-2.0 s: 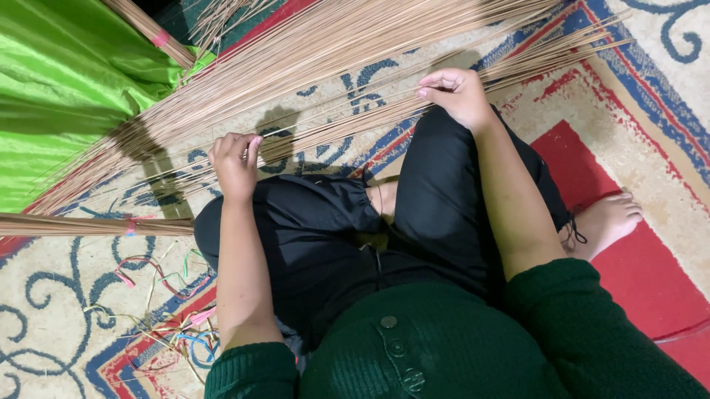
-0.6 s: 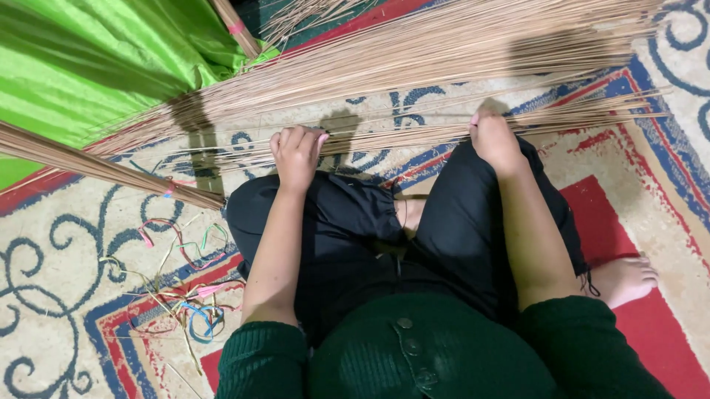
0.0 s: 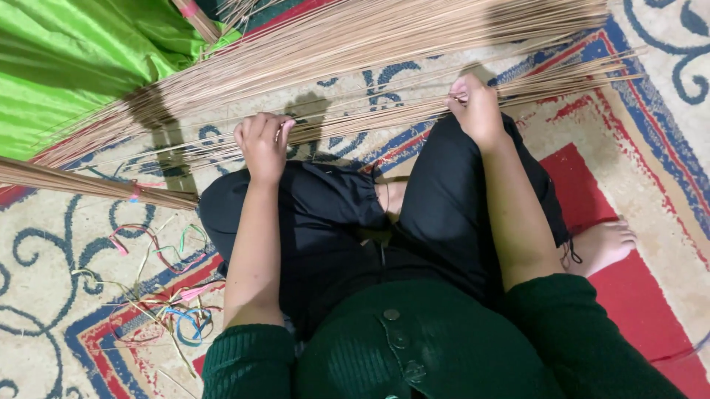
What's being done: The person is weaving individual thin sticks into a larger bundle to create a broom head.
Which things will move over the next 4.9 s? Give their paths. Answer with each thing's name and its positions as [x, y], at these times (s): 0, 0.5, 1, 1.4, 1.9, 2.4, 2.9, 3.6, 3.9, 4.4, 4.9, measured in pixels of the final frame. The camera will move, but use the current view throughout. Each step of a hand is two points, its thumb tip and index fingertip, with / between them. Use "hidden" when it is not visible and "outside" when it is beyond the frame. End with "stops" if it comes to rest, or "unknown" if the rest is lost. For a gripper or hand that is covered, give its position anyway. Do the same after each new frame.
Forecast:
thin tan stick: [372, 110] [372, 109] [375, 101] [374, 100] [371, 96] [363, 94] [362, 115] hidden hidden hidden hidden
thin tan stick: hidden hidden hidden hidden hidden hidden hidden [345, 107] [348, 94] [340, 92] [334, 93]
left hand: [294, 121]/[288, 122] [295, 122]/[287, 123] [292, 121]/[287, 125] [295, 122]/[291, 127] [322, 116]/[324, 112] [305, 115]/[302, 108] [259, 138]/[258, 149] [287, 125]/[284, 125] [293, 116]/[287, 109] [279, 111]/[275, 113] [262, 103]/[251, 110]
right hand: [447, 102]/[453, 91] [446, 101]/[449, 96] [462, 81]/[464, 86] [440, 93]/[438, 90] [423, 85]/[412, 88] [428, 72]/[421, 80] [431, 101]/[429, 105] [438, 87]/[423, 84] [419, 78]/[412, 78] [412, 81]/[401, 77] [488, 80]/[491, 82]

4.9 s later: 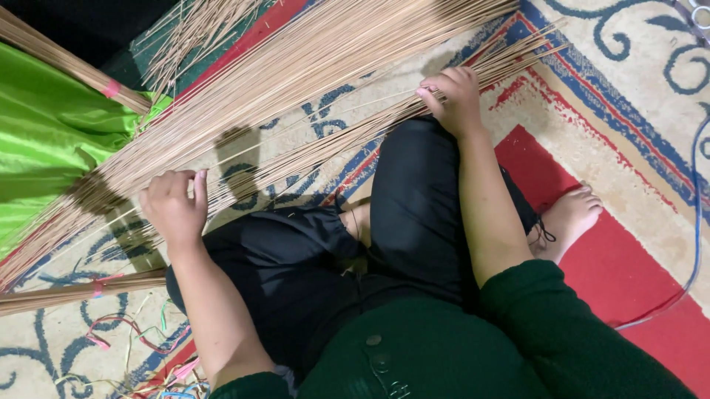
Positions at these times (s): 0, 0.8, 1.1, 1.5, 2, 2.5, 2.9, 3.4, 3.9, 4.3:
thin tan stick: [272, 141] [275, 139] [265, 154] [277, 145] [301, 133] [304, 132] [310, 143] hidden hidden hidden
small loose bundle of thin tan sticks: [338, 141] [338, 141] [338, 141] [338, 141] [338, 141] [338, 141] [338, 141] [322, 151] [319, 148] [328, 145]
left hand: [202, 169]/[193, 178] [225, 167]/[216, 167] [234, 170]/[227, 174] [233, 168]/[228, 172] [251, 162]/[250, 164] [254, 158]/[248, 164] [268, 161]/[260, 164] [287, 191]/[257, 159] [265, 176]/[260, 172] [247, 157]/[246, 145]
right hand: [418, 89]/[422, 90] [441, 82]/[437, 83] [405, 86]/[398, 83] [397, 96]/[391, 94] [349, 118]/[337, 117] [357, 112]/[343, 116] [356, 132]/[336, 135] [349, 154]/[336, 125] [346, 135]/[337, 127] [344, 104]/[332, 100]

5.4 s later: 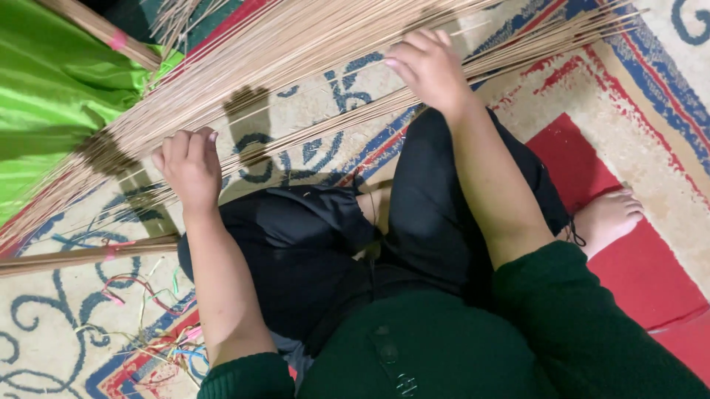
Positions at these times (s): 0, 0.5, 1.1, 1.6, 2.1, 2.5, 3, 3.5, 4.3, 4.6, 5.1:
thin tan stick: [277, 104] [283, 123] [298, 121] [309, 119] [308, 112] [299, 107] [289, 106] [309, 114] hidden hidden hidden
left hand: [209, 133]/[210, 135] [223, 139]/[225, 152] [270, 135]/[255, 144] [282, 133]/[272, 135] [264, 130]/[258, 133] [254, 131]/[247, 133] [212, 138]/[222, 144] [227, 136]/[230, 146] [245, 118]/[248, 116] [254, 103]/[251, 96] [265, 102]/[258, 95]
right hand: [386, 66]/[384, 56] [386, 80]/[402, 74] [361, 99]/[355, 94] [355, 105]/[355, 91] [387, 87]/[379, 77] [387, 74]/[376, 76] [391, 67]/[385, 61] [392, 83]/[384, 80] [380, 74]/[382, 85] [367, 53]/[361, 49] [374, 52]/[366, 56]

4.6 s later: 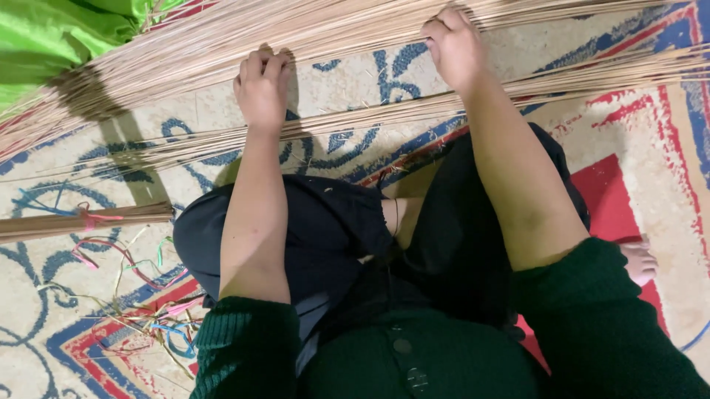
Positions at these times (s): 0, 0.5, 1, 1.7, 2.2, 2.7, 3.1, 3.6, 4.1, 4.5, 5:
thin tan stick: hidden [313, 63] [308, 83] [307, 129] [287, 134] [273, 129] [274, 123] [305, 128] [319, 135] [324, 126] [323, 129]
left hand: [285, 68]/[284, 59] [299, 71]/[294, 61] [329, 81]/[325, 74] [297, 132]/[293, 131] [289, 134]/[273, 132] [269, 133]/[268, 130] [266, 126]/[264, 124] [299, 130]/[296, 126] [323, 136]/[317, 138] [301, 136]/[301, 133] [297, 134]/[302, 132]
right hand: [430, 39]/[425, 33] [439, 40]/[429, 43] [390, 75]/[369, 56] [372, 117]/[376, 121] [426, 100]/[426, 95] [455, 85]/[464, 72] [450, 88]/[447, 80] [417, 105]/[405, 110] [388, 122]/[383, 127] [411, 104]/[404, 111] [406, 108]/[401, 118]

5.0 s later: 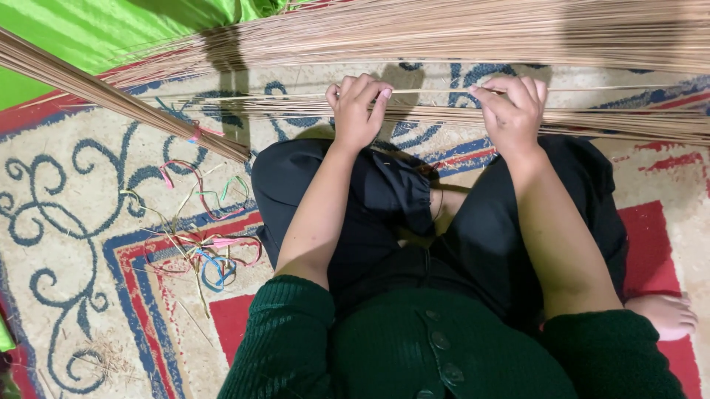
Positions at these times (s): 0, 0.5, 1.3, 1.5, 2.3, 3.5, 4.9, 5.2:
thin tan stick: [408, 91] [412, 95] [412, 85] [412, 82] [417, 95] [423, 99] [433, 98] [433, 98]
left hand: [387, 91]/[390, 92] [398, 96]/[394, 96] [383, 86]/[372, 93] [373, 80]/[365, 88] [387, 92]/[375, 96] [396, 101]/[387, 94] [400, 94]/[401, 92] [408, 94]/[399, 101]
right hand: [480, 86]/[474, 94] [470, 92]/[466, 93] [500, 82]/[490, 83] [517, 81]/[516, 78] [472, 99]/[472, 78] [474, 103]/[461, 103] [454, 98]/[455, 96] [456, 99]/[456, 98]

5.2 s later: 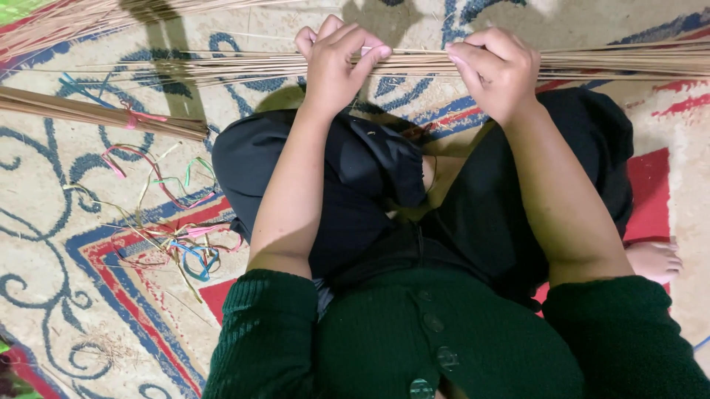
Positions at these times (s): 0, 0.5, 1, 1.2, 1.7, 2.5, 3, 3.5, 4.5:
thin tan stick: [422, 51] [420, 52] [405, 58] [414, 54] [397, 54] [364, 49] [339, 37] [357, 41] [364, 43]
left hand: [389, 49]/[378, 57] [393, 56]/[385, 47] [375, 39]/[362, 59] [387, 57]/[382, 58] [374, 64]/[360, 56] [362, 52]/[352, 56] [334, 44]/[329, 41] [327, 41]/[323, 42] [335, 40]/[316, 51]
right hand: [449, 49]/[450, 48] [453, 53]/[450, 49] [446, 57]/[439, 63] [457, 53]/[452, 55] [462, 55]/[457, 55] [470, 49]/[468, 43] [484, 43]/[482, 37] [485, 41]/[483, 38] [538, 37]/[557, 35]

